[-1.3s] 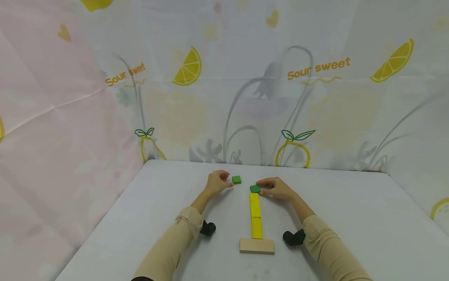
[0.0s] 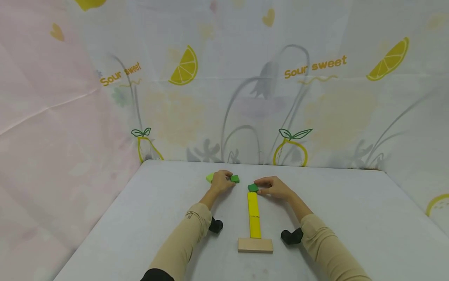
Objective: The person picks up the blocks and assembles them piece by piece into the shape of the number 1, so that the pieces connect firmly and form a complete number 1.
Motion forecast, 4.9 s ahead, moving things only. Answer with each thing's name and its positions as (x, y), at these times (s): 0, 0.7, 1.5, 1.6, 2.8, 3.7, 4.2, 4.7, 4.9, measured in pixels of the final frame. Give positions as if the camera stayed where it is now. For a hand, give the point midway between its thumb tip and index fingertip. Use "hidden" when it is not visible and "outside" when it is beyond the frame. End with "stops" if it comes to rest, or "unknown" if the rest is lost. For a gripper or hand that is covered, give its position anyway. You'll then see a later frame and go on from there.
green square block: (235, 179) (241, 182) (242, 187) stops
left hand: (230, 180) (236, 183) (237, 189) (237, 190) (244, 190) stops

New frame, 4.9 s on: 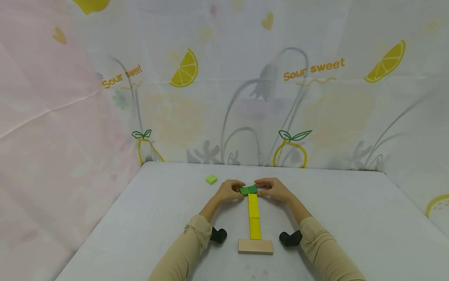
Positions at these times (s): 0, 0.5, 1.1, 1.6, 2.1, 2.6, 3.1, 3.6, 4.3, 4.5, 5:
light green square block: (211, 180) (211, 180) (211, 180) (211, 180) (211, 180) (211, 180) (212, 179) (213, 179) (216, 181) (221, 185) (230, 190)
left hand: (241, 193) (239, 191) (230, 187) (216, 180) (206, 181) (205, 183) (205, 182) (209, 182) (211, 185) (215, 187) (224, 193)

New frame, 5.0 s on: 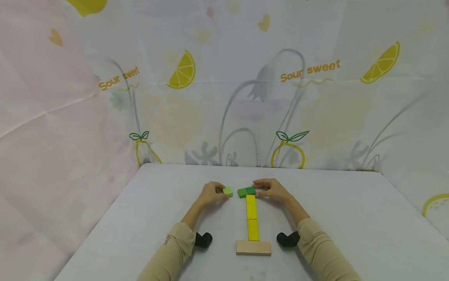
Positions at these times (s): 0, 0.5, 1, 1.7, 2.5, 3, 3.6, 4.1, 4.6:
light green square block: (228, 191) (231, 192) (233, 192) stops
left hand: (222, 194) (226, 195) (228, 195) (230, 195) (237, 194) (238, 195) (239, 194) (239, 194) (232, 195)

